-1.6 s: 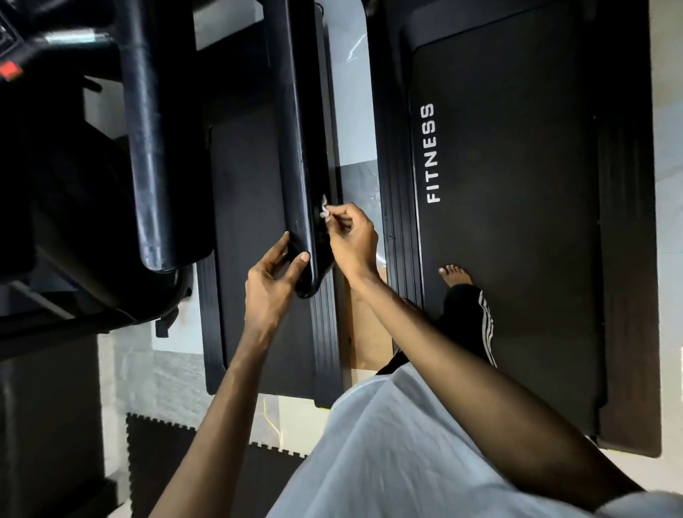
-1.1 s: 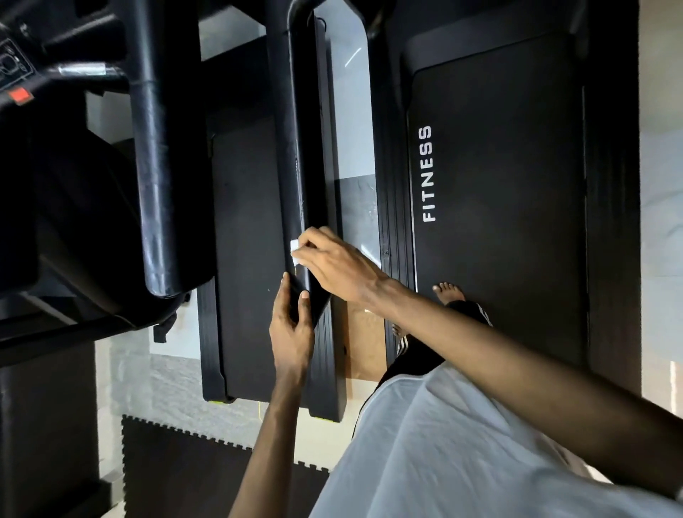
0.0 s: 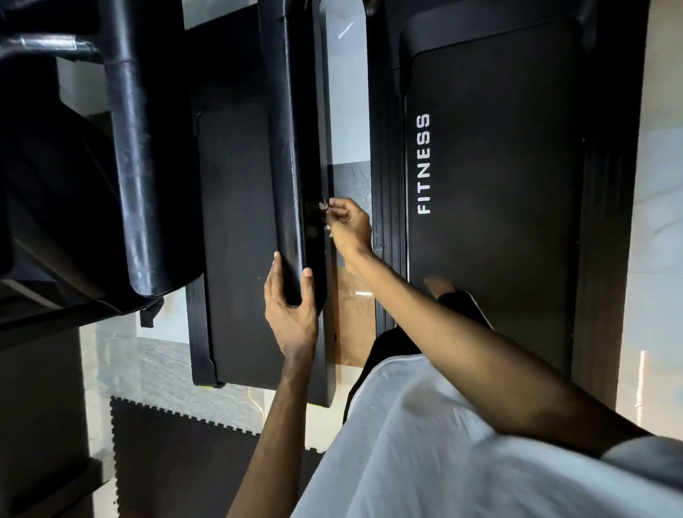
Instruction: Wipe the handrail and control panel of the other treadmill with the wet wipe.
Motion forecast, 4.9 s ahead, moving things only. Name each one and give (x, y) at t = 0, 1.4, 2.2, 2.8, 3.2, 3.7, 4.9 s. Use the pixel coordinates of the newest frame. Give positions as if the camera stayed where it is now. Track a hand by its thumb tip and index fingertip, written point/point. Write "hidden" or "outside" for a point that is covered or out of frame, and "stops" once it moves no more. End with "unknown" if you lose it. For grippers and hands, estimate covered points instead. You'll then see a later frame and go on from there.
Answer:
white wet wipe: (326, 216) (290, 176) (315, 163) (277, 156) (269, 173) (272, 147) (263, 159)
left hand: (303, 269)/(277, 256) (299, 233)/(274, 218) (304, 224)/(277, 212) (301, 223)/(271, 220) (293, 225)/(268, 217) (295, 227)/(271, 213) (274, 229)/(272, 215)
right hand: (326, 215)/(326, 208) (304, 175)/(298, 173) (312, 166)/(309, 155) (285, 140)/(273, 150) (296, 168)/(262, 160) (281, 127)/(270, 138) (255, 165)/(279, 153)

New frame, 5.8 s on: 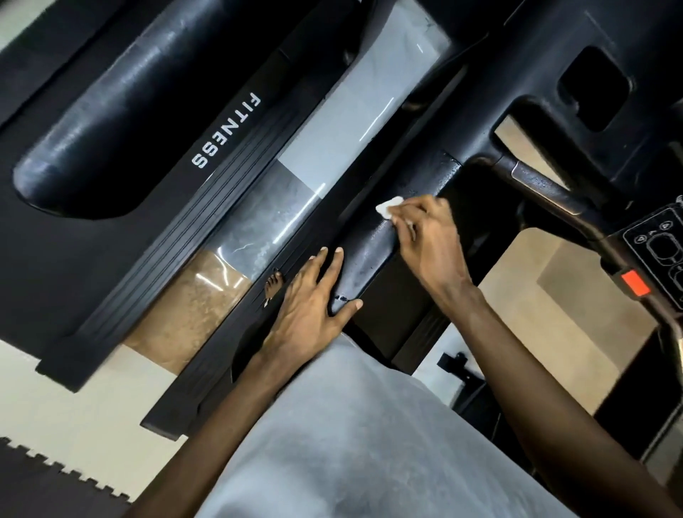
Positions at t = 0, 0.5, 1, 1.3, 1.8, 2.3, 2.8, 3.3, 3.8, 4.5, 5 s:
white wet wipe: (388, 207) (415, 230) (403, 235) (401, 232) (441, 206) (450, 184) (409, 209) (454, 175) (424, 162) (419, 153) (373, 175)
left hand: (359, 298)/(339, 246) (370, 288)/(356, 243) (393, 269)/(370, 226) (391, 269)/(368, 226) (404, 261)/(390, 215) (412, 243)/(393, 205) (424, 236)/(403, 198) (423, 241)/(398, 200) (409, 242)/(371, 199) (400, 241)/(355, 201) (391, 236)/(348, 200)
right hand: (402, 216)/(395, 208) (413, 238)/(423, 228) (396, 247)/(402, 241) (394, 236)/(405, 229) (439, 210)/(441, 208) (449, 189)/(448, 193) (404, 208)/(416, 202) (459, 187)/(452, 180) (444, 175)/(425, 163) (437, 181)/(420, 157) (378, 174)/(379, 175)

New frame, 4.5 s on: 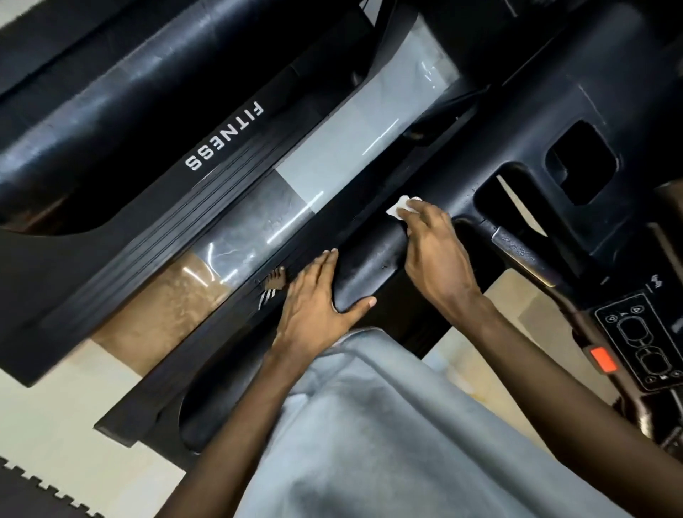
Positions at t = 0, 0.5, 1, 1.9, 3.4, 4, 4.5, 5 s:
white wet wipe: (400, 207) (353, 221) (363, 211) (458, 185) (445, 157) (396, 175) (471, 134) (519, 106)
left hand: (371, 296)/(332, 246) (362, 289)/(325, 243) (362, 288)/(334, 236) (417, 254)/(392, 200) (430, 251)/(382, 199) (420, 235)/(376, 194) (442, 218)/(422, 166) (477, 191)/(457, 145)
right hand: (415, 238)/(402, 211) (358, 222)/(360, 221) (374, 212)/(368, 208) (470, 197)/(461, 188) (444, 190)/(440, 163) (389, 169)/(401, 170) (473, 170)/(476, 139) (503, 134)/(517, 107)

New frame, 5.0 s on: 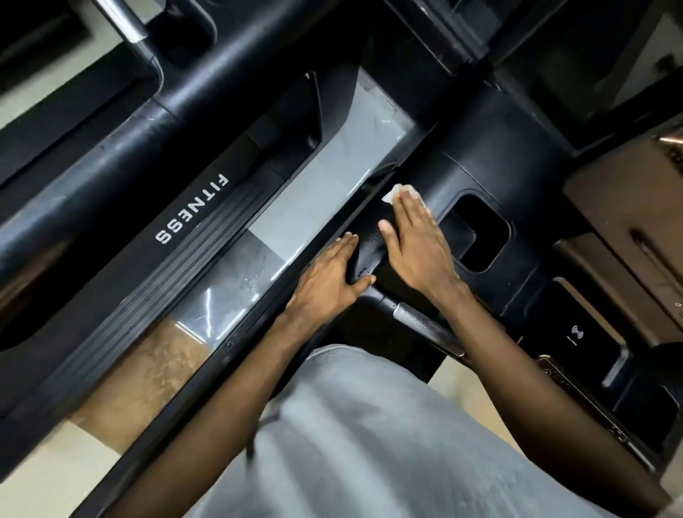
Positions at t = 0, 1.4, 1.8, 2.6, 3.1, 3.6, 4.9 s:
white wet wipe: (398, 194) (465, 265) (441, 220) (439, 162) (507, 204) (487, 255) (462, 215)
left hand: (371, 274)/(352, 231) (417, 247)/(418, 214) (405, 246)/(377, 203) (406, 244)/(396, 200) (431, 252)/(438, 213) (431, 255)/(436, 217) (425, 253)/(431, 214)
right hand: (385, 222)/(401, 193) (474, 270)/(466, 261) (445, 225)/(441, 216) (452, 174)/(444, 167) (512, 220)/(505, 211) (503, 264)/(489, 264) (476, 237)/(469, 222)

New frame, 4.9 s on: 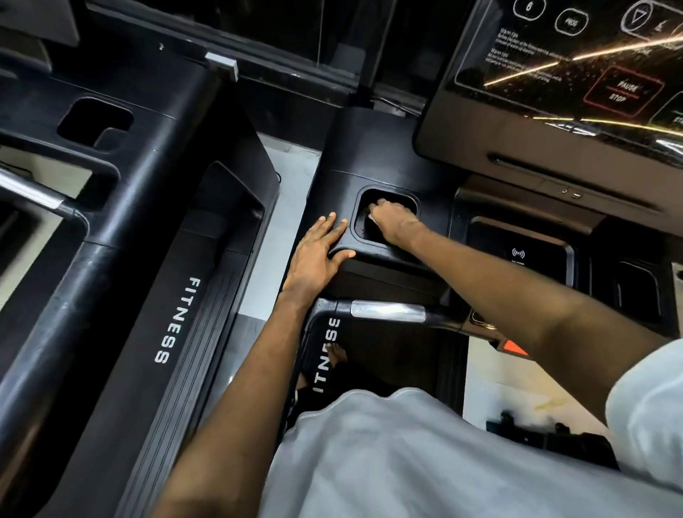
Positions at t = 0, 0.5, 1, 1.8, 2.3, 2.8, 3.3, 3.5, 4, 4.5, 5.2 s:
white wet wipe: (371, 208) (383, 226) (396, 244) (592, 276) outside outside outside outside outside outside outside
left hand: (352, 251)/(341, 220) (351, 252)/(341, 220) (351, 255)/(343, 222) (455, 234)/(474, 234) (651, 308)/(665, 300) outside outside outside outside outside outside
right hand: (390, 219)/(382, 211) (386, 236)/(388, 246) (411, 251)/(399, 249) (608, 298)/(597, 282) outside outside outside outside outside outside outside

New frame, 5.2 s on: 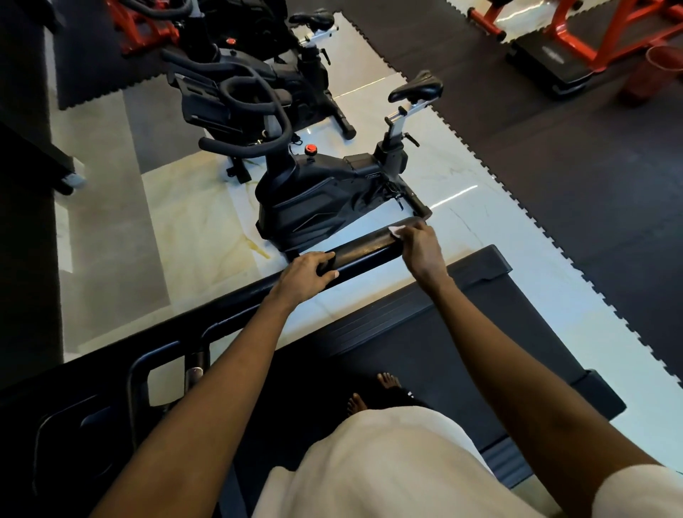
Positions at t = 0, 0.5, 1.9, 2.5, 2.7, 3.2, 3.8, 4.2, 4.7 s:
white wet wipe: (396, 231) (408, 253) (398, 217) (372, 224) (357, 232) (393, 216) (394, 220) (392, 226) (401, 225)
left hand: (337, 274)/(330, 253) (361, 259)/(348, 240) (374, 248)/(358, 238) (360, 249)/(342, 241) (360, 243)/(343, 243) (361, 250)/(346, 238) (362, 254)/(350, 238) (350, 267)/(338, 245) (354, 265)/(340, 249)
right hand: (405, 237)/(401, 231) (411, 249)/(413, 249) (413, 237)/(400, 223) (359, 221)/(377, 235) (344, 220)/(364, 249) (393, 216)/(397, 223) (397, 243)/(400, 226) (391, 261)/(390, 220) (413, 240)/(401, 221)

